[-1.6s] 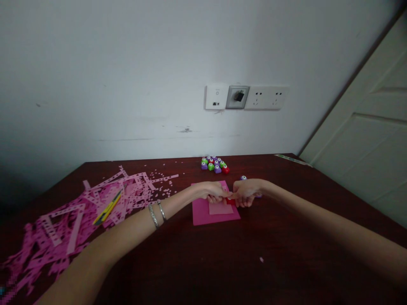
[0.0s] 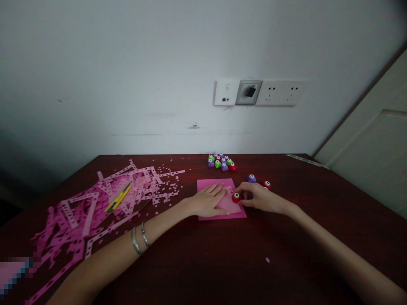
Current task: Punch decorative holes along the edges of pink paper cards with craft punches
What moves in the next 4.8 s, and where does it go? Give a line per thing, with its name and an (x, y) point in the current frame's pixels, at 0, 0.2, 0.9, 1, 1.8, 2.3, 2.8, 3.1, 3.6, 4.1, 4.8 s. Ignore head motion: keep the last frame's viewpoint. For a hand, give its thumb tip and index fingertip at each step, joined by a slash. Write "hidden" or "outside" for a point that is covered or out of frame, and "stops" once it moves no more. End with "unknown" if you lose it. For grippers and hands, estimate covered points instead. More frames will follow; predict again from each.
red craft punch: (237, 197) (237, 198) (237, 198) (237, 197) (239, 198) (254, 197) (259, 196) (263, 193) stops
right hand: (238, 202)/(235, 196) (240, 203)/(236, 197) (240, 201)/(236, 197) (240, 201)/(236, 197) (243, 202)/(239, 197) (259, 201)/(254, 198) (263, 199)/(259, 196) (248, 182)/(254, 190) (237, 189)/(242, 199) (236, 191)/(241, 200) (236, 187)/(241, 198)

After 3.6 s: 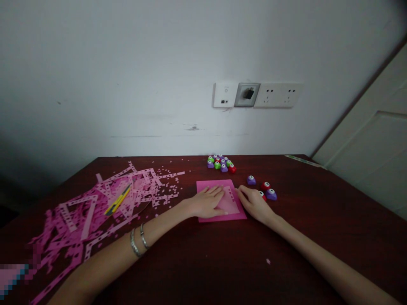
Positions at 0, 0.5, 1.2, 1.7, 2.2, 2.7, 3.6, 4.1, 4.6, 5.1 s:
purple craft punch: (211, 165) (211, 165) (210, 165) (212, 164) (223, 178) (230, 187) (243, 195) (243, 196) (242, 199) (241, 200)
light pink paper card: (227, 202) (227, 202) (227, 202) (227, 202) (227, 202) (227, 202) (227, 202) (227, 200) (226, 199) (222, 192)
left hand: (230, 214)/(226, 191) (212, 182)/(211, 171) (211, 168)/(208, 166) (212, 168)/(209, 166) (223, 184)/(221, 178) (230, 193)/(229, 188) (211, 188)/(212, 188) (214, 191)/(212, 189) (212, 191)/(212, 189) (209, 186)/(211, 186)
right hand: (237, 191)/(242, 200) (236, 192)/(242, 201) (236, 188)/(241, 199) (237, 188)/(242, 199) (236, 187)/(240, 197) (233, 193)/(229, 184) (246, 201)/(244, 197) (246, 202)/(244, 198) (246, 205)/(242, 201) (244, 206)/(241, 201)

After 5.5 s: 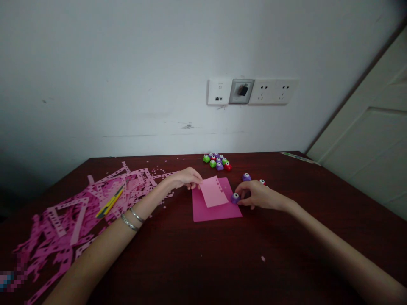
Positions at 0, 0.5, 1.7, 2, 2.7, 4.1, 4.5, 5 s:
light pink paper card: (214, 191) (217, 197) (219, 196) (219, 196) (223, 195) (223, 200) stops
left hand: (202, 184)/(202, 186) (207, 188)/(206, 190) (208, 188)/(207, 190) (208, 188)/(207, 191) (219, 189)/(216, 176) (226, 189)/(222, 181) (226, 185)/(226, 194) (241, 198)/(230, 204)
right hand: (237, 204)/(236, 198) (238, 203)/(235, 198) (240, 205)/(237, 198) (240, 205)/(237, 198) (240, 205)/(238, 198) (240, 193)/(243, 196) (233, 190)/(244, 205) (233, 197)/(242, 209)

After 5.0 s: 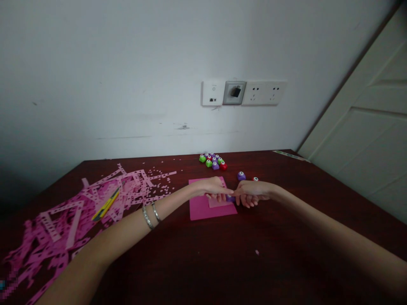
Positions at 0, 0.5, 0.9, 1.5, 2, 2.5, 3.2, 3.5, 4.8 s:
purple craft punch: (230, 198) (231, 199) (231, 199) (229, 197) (229, 197) (238, 195) (248, 193) (247, 193) (248, 187)
left hand: (237, 196)/(226, 202) (237, 202)/(226, 206) (237, 198)/(225, 202) (222, 205)/(217, 196) (221, 210)/(216, 196) (219, 210)/(214, 196) (220, 210)/(215, 197) (220, 210)/(216, 196) (212, 179)/(208, 179)
right hand: (229, 195)/(237, 207) (231, 198)/(240, 206) (226, 196)/(238, 206) (234, 200)/(229, 193) (233, 202)/(227, 195) (241, 200)/(237, 195) (252, 197)/(250, 195) (248, 190)/(251, 191) (230, 191)/(237, 202)

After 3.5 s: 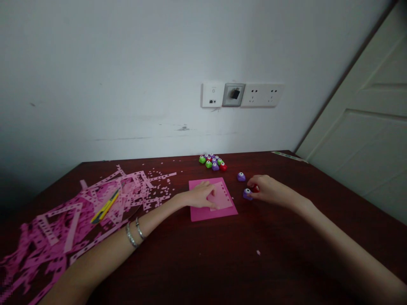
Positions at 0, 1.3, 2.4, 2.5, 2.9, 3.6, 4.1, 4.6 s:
green craft punch: (202, 160) (202, 160) (202, 160) (202, 159) (203, 156) (216, 188) (218, 192) (220, 194)
left hand: (221, 211)/(216, 197) (212, 180)/(208, 180) (204, 163)/(200, 164) (204, 163)/(200, 164) (205, 160)/(200, 162) (217, 196)/(212, 190) (219, 200)/(214, 192) (222, 200)/(215, 192)
right hand: (248, 191)/(251, 191) (230, 192)/(237, 203) (231, 190)/(238, 201) (231, 190)/(238, 201) (230, 190)/(239, 201) (231, 190)/(240, 201) (218, 198)/(220, 195) (220, 199)/(222, 201)

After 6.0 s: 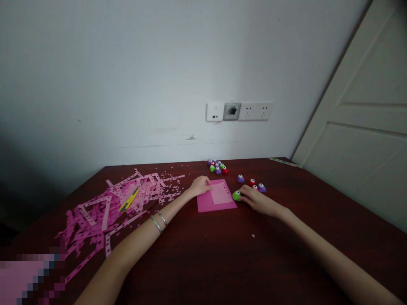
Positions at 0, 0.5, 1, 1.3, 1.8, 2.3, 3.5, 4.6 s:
left hand: (213, 189)/(210, 186) (211, 187)/(211, 186) (205, 184)/(207, 185) (207, 185)/(209, 186) (211, 186)/(212, 187) (211, 187)/(212, 187) (215, 184)/(212, 179) (223, 198)/(223, 187)

